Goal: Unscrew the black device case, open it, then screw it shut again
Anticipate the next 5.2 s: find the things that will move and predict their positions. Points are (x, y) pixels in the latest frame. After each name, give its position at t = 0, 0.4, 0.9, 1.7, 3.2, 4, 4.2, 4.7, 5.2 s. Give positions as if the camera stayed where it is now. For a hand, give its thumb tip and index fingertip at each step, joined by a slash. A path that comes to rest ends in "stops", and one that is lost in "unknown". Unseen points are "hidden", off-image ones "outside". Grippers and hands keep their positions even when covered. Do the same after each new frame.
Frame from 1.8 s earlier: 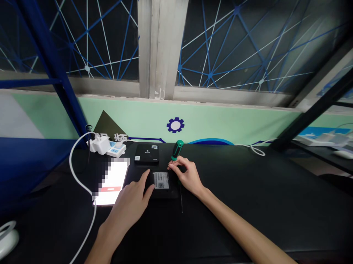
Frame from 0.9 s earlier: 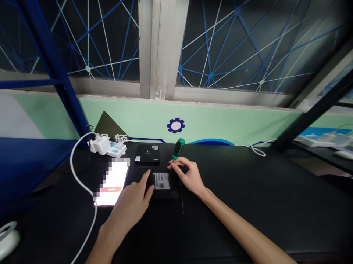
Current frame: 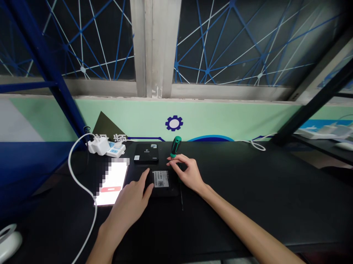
left hand: (150, 183)/(148, 169) (150, 183)/(148, 169) (150, 183)/(148, 169) (150, 183)/(148, 169) (149, 183)/(146, 168) (152, 175)/(148, 167) (145, 176)/(140, 180) (143, 180)/(137, 190) (147, 181)/(144, 180)

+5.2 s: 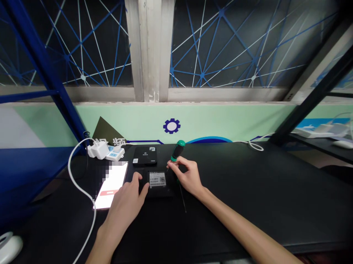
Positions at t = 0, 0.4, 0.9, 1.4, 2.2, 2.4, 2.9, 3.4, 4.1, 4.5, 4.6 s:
left hand: (145, 184)/(142, 182) (148, 184)/(143, 172) stops

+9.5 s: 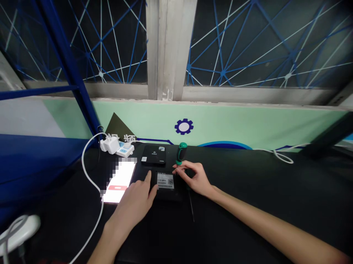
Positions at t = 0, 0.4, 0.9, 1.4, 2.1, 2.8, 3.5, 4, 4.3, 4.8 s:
black set-top box: (165, 186) (166, 185) (166, 185) (166, 185) (167, 188) (168, 188) (170, 189) (173, 195) (171, 194) (171, 193)
green and black screwdriver: (179, 162) (178, 162) (179, 163) (192, 155) (198, 161) (201, 181) (199, 185) (206, 191) stops
green and black screwdriver: (189, 189) (189, 189) (189, 189) (189, 189) (189, 189) (189, 189) (198, 191) (202, 198) (204, 204) (204, 204)
left hand: (155, 184)/(149, 170) (155, 184)/(150, 170) (155, 184)/(150, 170) (155, 183)/(150, 170) (156, 183)/(152, 171) (157, 184)/(153, 171) (161, 184)/(156, 171) (160, 184)/(160, 175) (164, 187)/(161, 176) (160, 185)/(159, 172)
right hand: (177, 169)/(177, 173) (176, 169)/(177, 172) (175, 170)/(177, 170) (184, 163)/(183, 157) (190, 156)/(189, 153) (191, 164)/(193, 162) (183, 166)/(189, 169) (190, 171)/(193, 172) (189, 170)/(193, 170) (181, 175)/(183, 172)

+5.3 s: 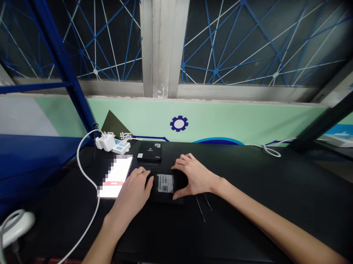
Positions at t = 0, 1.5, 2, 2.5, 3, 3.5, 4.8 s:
black set-top box: (167, 186) (166, 175) (167, 177) (164, 176) (166, 178) (170, 179) (174, 174)
left hand: (151, 175)/(153, 173) (148, 165)/(153, 159) (154, 173)/(157, 169) (162, 171)/(163, 164) (168, 176)/(161, 164) (170, 171)/(158, 161) (152, 168)/(158, 155)
right hand: (173, 199)/(172, 171) (176, 190)/(170, 176) (175, 194)/(168, 179) (182, 169)/(182, 173) (182, 173)/(186, 168) (186, 171)/(190, 169) (181, 192)/(172, 179)

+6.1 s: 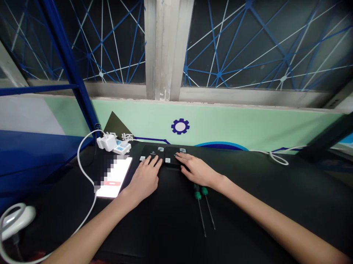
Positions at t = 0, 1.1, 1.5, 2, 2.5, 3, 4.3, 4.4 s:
black set-top box: (152, 156) (153, 163) (153, 168) (154, 173) (164, 182) (166, 182) (173, 175) (172, 176)
left hand: (154, 173)/(163, 160) (158, 167)/(158, 159) (156, 163)/(156, 162) (158, 171)/(156, 160) (168, 178)/(164, 166) (166, 187)/(161, 168) (158, 160)/(150, 173) (158, 159)/(153, 174)
right hand: (182, 167)/(175, 157) (183, 164)/(176, 158) (191, 169)/(195, 167) (190, 176)/(196, 175) (191, 170)/(197, 172) (194, 164)/(195, 169) (186, 182)/(183, 169) (187, 184)/(182, 173)

